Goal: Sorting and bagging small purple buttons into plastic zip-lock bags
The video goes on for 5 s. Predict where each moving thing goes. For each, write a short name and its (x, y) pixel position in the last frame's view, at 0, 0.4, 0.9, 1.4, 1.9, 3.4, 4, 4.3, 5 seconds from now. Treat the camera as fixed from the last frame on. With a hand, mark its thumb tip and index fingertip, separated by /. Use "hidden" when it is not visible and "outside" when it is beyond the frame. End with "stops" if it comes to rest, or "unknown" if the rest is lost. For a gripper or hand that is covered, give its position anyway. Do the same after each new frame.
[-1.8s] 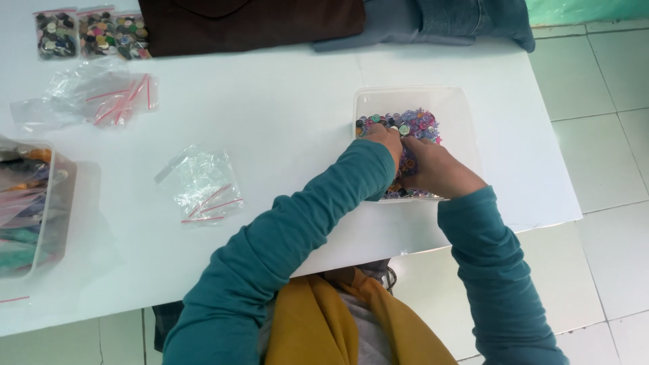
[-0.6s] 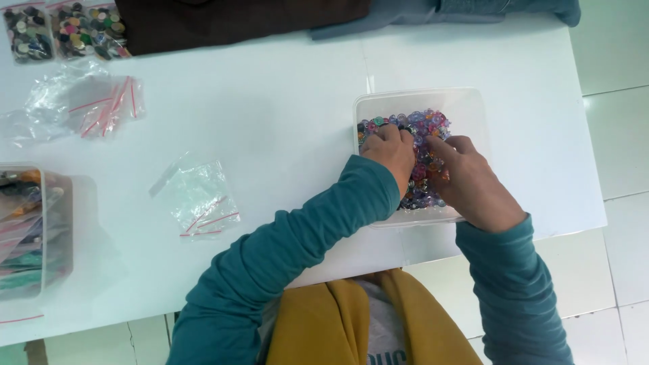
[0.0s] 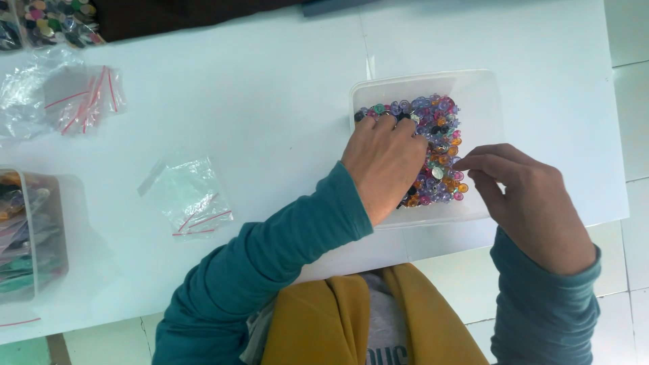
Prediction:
small purple button: hidden hidden hidden (300, 159) (270, 139) (263, 138) stops
small purple button: hidden hidden hidden (347, 198) (283, 137) stops
left hand: (405, 150)/(409, 163) (415, 165)/(410, 167) (427, 161)/(434, 162) (303, 167)/(297, 150) (268, 143)/(264, 134) (419, 181)/(419, 192) (422, 178)/(416, 185) (437, 184)/(439, 170) (272, 159)/(263, 149)
right hand: (475, 172)/(458, 168) (425, 185)/(424, 173) (463, 170)/(466, 158) (345, 205)/(348, 190) (287, 141)/(285, 131) (458, 183)/(455, 171) (453, 174)/(453, 160) (440, 173)/(448, 160) (287, 157)/(289, 149)

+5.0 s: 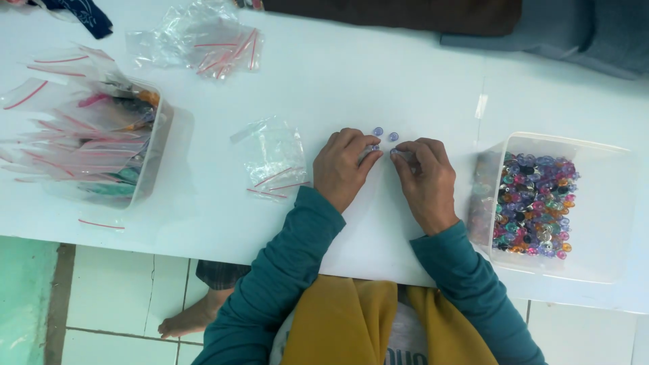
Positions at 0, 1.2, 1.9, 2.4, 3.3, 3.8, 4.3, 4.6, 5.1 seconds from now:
small purple button: hidden hidden hidden (492, 209) (366, 168) stops
small purple button: hidden hidden hidden (525, 210) (381, 168) stops
left hand: (380, 153)/(375, 141) (512, 209)/(520, 215) (514, 196)/(509, 203) (496, 214)/(491, 199) (370, 174)/(363, 161) (372, 173)/(368, 155) (490, 214)/(504, 212) (501, 229)/(496, 225) (499, 232)/(496, 221)
right hand: (397, 155)/(401, 148) (553, 228)/(553, 220) (529, 230)/(527, 213) (534, 213)/(539, 206) (383, 172)/(387, 165) (389, 179)/(392, 173) (518, 234)/(525, 226) (500, 242)/(513, 242) (495, 240)/(500, 231)

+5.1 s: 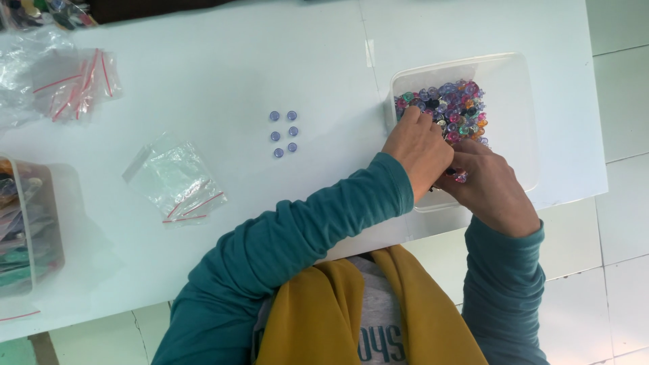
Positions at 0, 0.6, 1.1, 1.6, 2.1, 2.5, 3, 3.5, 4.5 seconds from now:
small purple button: hidden (343, 185) (279, 172) stops
small purple button: hidden (403, 166) (293, 169) (296, 166) stops
left hand: (433, 171)/(428, 161) (346, 191)/(345, 180) (284, 176)/(281, 166) (288, 177)/(282, 163) (312, 174)/(311, 164) (407, 161)/(410, 174) (415, 159)/(414, 164) (415, 154)/(412, 161) (302, 190)/(302, 184)
right hand: (431, 181)/(434, 170) (403, 174)/(405, 163) (296, 169)/(296, 166) (296, 168)/(298, 163) (331, 181)/(325, 171) (457, 168)/(458, 157) (436, 178)/(436, 165) (436, 167)/(439, 158) (388, 199)/(391, 189)

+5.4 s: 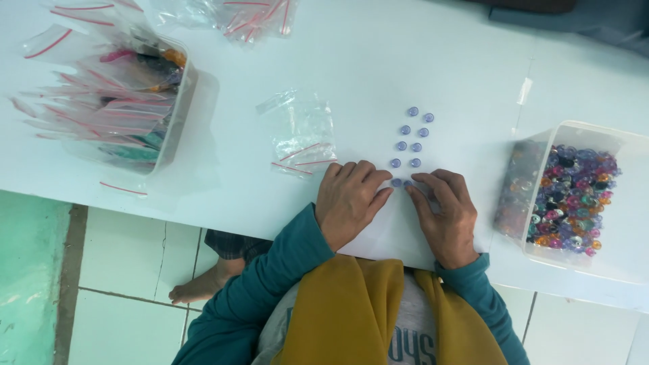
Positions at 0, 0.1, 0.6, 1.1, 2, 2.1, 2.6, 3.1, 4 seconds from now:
small clear zip-lock bag: (303, 136) (303, 136) (303, 136) (310, 138) (399, 173) (414, 173) (423, 167) (395, 172) (381, 141)
left hand: (390, 190)/(388, 177) (385, 194)/(384, 182) (316, 198)/(313, 191) (302, 177)/(305, 155) (394, 179)/(392, 177) (409, 178)/(406, 175) (425, 172)/(416, 165) (407, 200)/(419, 156) (393, 168)/(401, 116)
right hand: (412, 187)/(415, 178) (412, 186)/(415, 177) (324, 170)/(324, 154) (328, 171)/(330, 156) (433, 191)/(432, 182) (432, 193)/(438, 184) (416, 187)/(422, 186) (406, 185)/(402, 185) (413, 120)/(410, 107)

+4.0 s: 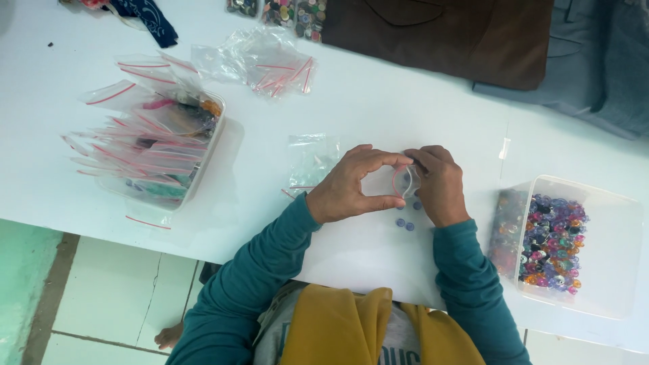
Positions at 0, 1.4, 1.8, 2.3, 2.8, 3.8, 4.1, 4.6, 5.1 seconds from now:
small purple button: (423, 178) (423, 178) (421, 181) (418, 185) (414, 190) hidden hidden hidden hidden
right hand: (412, 164)/(410, 153) (439, 175)/(439, 166) (414, 182)/(417, 168) (413, 180)/(413, 170) (416, 192)/(415, 180) (411, 197)/(412, 185) (404, 193)/(405, 187) (424, 193)/(425, 178) (417, 196)/(416, 183)

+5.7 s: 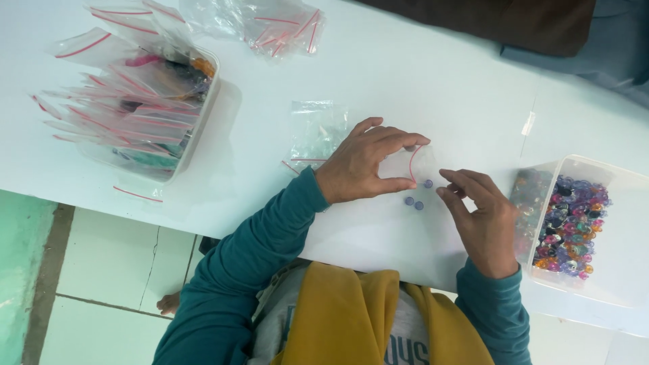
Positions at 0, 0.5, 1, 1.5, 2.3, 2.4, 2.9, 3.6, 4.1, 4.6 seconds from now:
small purple button: (428, 184) (436, 180) (443, 176) (440, 186) hidden hidden hidden hidden hidden hidden
small purple button: (419, 206) (419, 206) (419, 206) (419, 206) (419, 206) (419, 206) (413, 198) (441, 186) hidden hidden
small clear zip-lock bag: (408, 164) (409, 164) (408, 166) (408, 167) (411, 166) (412, 166) (413, 169) (411, 173) (409, 183) (422, 168)
left hand: (416, 188)/(425, 141) (418, 189)/(427, 141) (418, 192)/(428, 145) (417, 192)/(426, 146) (420, 187)/(428, 143) (421, 188)/(429, 143) (421, 191)/(430, 148) (420, 195)/(430, 151) (418, 204)/(436, 163) (408, 183)/(417, 152)
right hand: (441, 188)/(445, 174) (408, 187)/(410, 184) (444, 180)/(445, 166) (438, 187)/(439, 172) (426, 210)/(432, 188) (414, 210)/(422, 187) (413, 202)/(416, 195) (438, 187)/(445, 171) (432, 194)/(426, 182) (436, 169)/(442, 167)

